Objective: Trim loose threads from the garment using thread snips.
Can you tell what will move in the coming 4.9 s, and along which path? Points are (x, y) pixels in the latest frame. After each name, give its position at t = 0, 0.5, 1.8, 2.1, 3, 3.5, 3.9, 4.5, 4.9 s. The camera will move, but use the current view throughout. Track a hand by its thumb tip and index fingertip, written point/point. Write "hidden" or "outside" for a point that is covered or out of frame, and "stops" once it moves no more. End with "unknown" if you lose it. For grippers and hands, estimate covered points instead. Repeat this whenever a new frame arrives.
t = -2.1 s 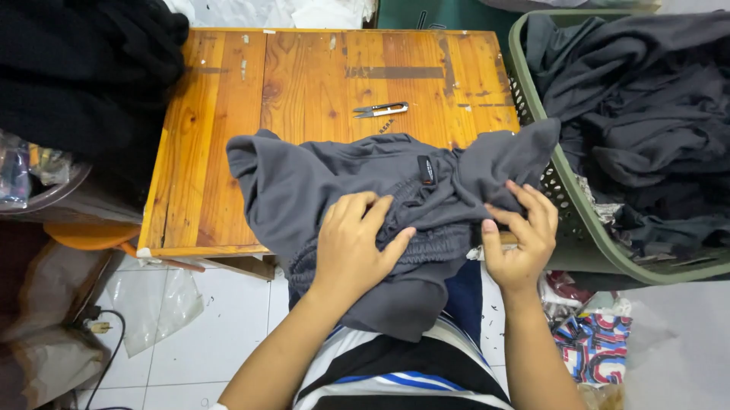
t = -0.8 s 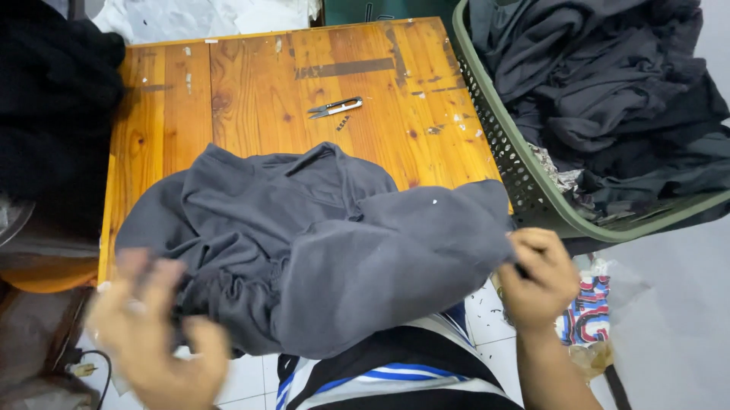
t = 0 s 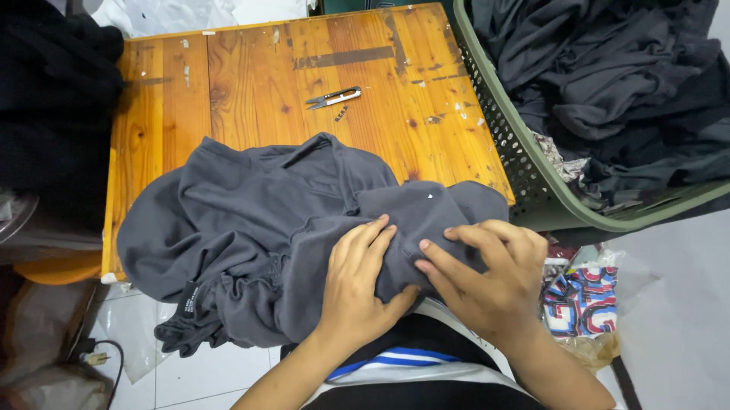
left hand: (414, 284)/(392, 229) (418, 282)/(390, 228) (406, 274)/(387, 223) (411, 277)/(390, 224) (414, 326)/(387, 275) (389, 303)/(396, 307) (384, 338)/(382, 316) (361, 289)/(360, 297) (327, 296)/(332, 310)
right hand: (422, 255)/(423, 249) (466, 251)/(465, 251) (464, 291)/(471, 253) (466, 262)/(465, 260) (556, 386)/(532, 355) (424, 300)/(415, 294) (480, 277)/(482, 276) (461, 288)/(458, 285) (554, 290)/(552, 284)

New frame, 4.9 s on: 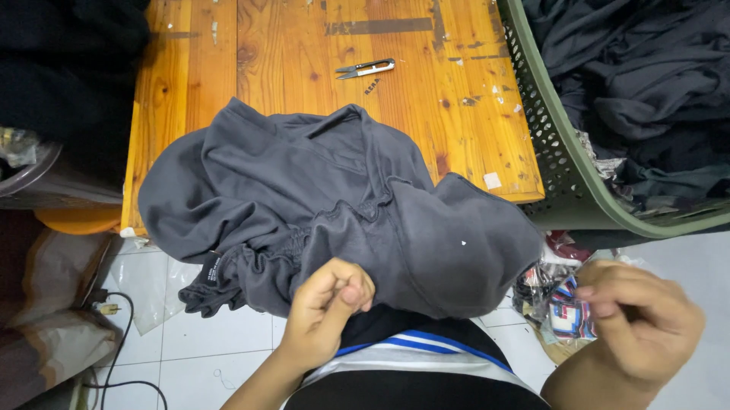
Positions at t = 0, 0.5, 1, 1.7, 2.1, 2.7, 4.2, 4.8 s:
thread snips: (366, 68) (366, 68) (383, 86) (441, 288) (436, 285) (435, 283) (478, 332) (545, 269)
left hand: (354, 286)/(356, 300) (405, 291)/(398, 292) (402, 293)/(400, 299) (393, 276)/(396, 289) (401, 277)/(402, 294) (403, 275)/(403, 292) (16, 333)/(0, 353) (440, 282)/(440, 249)
right hand: (595, 304)/(592, 297) (422, 108)/(420, 78) (385, 92)/(391, 83) (441, 294)/(433, 273) (437, 290)/(432, 273) (439, 286)/(432, 274) (448, 305)/(444, 306) (512, 254)/(504, 255)

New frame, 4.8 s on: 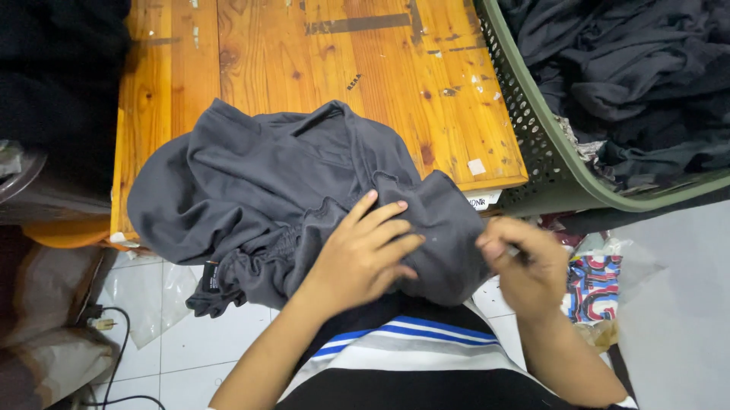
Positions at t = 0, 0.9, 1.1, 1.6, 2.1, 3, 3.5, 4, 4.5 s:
thread snips: (516, 251) (467, 181) (447, 145) (433, 170) (439, 204) (436, 194) (437, 199) (439, 205) (440, 210)
left hand: (421, 271)/(419, 239) (369, 188)/(382, 155) (362, 181)/(373, 164) (392, 196)/(385, 173) (398, 202)/(399, 183) (420, 220)/(418, 220) (401, 206)/(402, 213) (401, 205)/(404, 212) (392, 200)/(399, 203)
right hand: (486, 239)/(480, 241) (436, 178)/(435, 185) (418, 148)/(414, 152) (402, 179)/(405, 180) (413, 213)/(413, 196) (421, 187)/(415, 194) (435, 217)/(423, 208) (418, 218)/(412, 208) (439, 209)/(422, 203)

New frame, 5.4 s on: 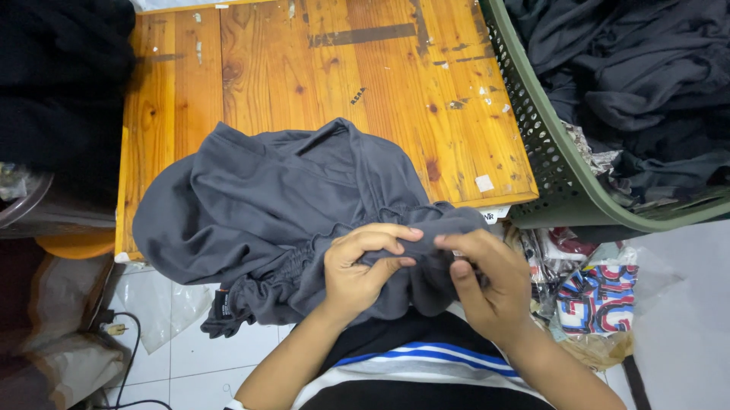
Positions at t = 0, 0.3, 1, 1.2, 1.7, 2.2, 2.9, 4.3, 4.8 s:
thread snips: (459, 255) (439, 258) (435, 257) (439, 258) (466, 279) (444, 287) hidden hidden hidden
right hand: (457, 263)/(440, 240) (447, 258)/(436, 245) (440, 254)/(431, 248) (448, 252)/(436, 253) (432, 261)/(430, 248) (420, 254)/(417, 260) (450, 232)/(438, 263) (453, 229)/(452, 269) (449, 227)/(454, 270)

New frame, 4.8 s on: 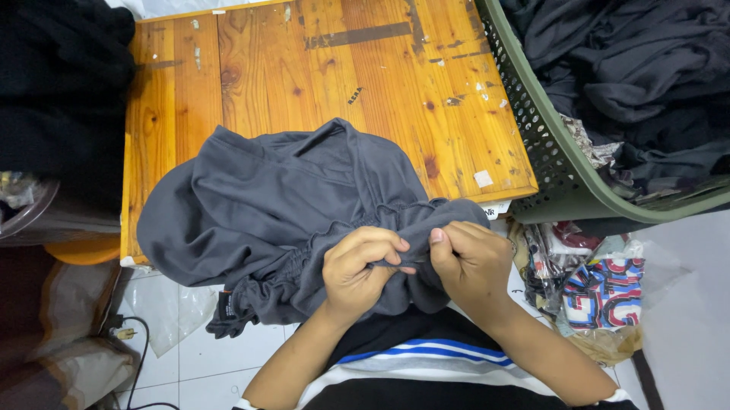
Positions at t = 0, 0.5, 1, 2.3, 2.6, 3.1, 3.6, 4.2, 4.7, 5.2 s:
gray garment with elastic waistband: (316, 221) (314, 219) (311, 223) (297, 233) stops
thread snips: hidden (490, 249) (529, 231) (512, 266) (503, 248) (578, 250) (677, 243) (605, 260) (537, 275) (486, 264)
left hand: (413, 254)/(401, 262) (373, 220)/(360, 226) (344, 200)/(324, 199) (358, 285)/(379, 287) (361, 283)/(382, 286) (362, 305)/(377, 306) (347, 306)/(365, 315) (383, 306)/(349, 268) (380, 303)/(359, 274) (419, 356)/(396, 313)
right hand: (441, 224)/(448, 266) (471, 288)/(476, 257) (473, 212)/(510, 239) (473, 253)/(498, 269) (448, 244)/(494, 260) (532, 227)/(551, 261) (652, 204)/(677, 230) (431, 282)/(477, 294) (478, 242)/(514, 282) (445, 265)/(472, 271)

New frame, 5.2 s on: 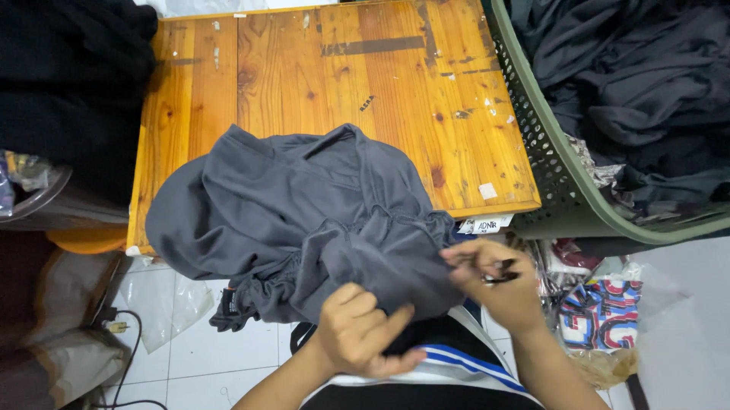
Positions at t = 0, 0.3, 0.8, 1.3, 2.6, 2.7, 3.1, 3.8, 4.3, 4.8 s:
thread snips: (495, 271) (452, 295) (485, 273) (461, 266) (451, 278) (440, 281) (526, 228) (477, 253) (500, 245) (502, 263)
left hand: (427, 357)/(406, 314) (374, 260)/(370, 269) (387, 245)/(394, 230) (383, 242)/(387, 255) (385, 245)/(390, 259) (384, 245)/(389, 258) (382, 247)/(386, 259) (380, 239)/(375, 240) (359, 225)/(373, 216) (310, 219)/(323, 215)
right hand: (454, 270)/(481, 277) (433, 302)/(470, 300) (436, 241)/(475, 280) (409, 252)/(455, 279) (403, 256)/(447, 280) (395, 252)/(434, 280) (503, 249)/(506, 255) (420, 242)/(465, 267) (463, 259)/(490, 255) (440, 255)/(481, 278)

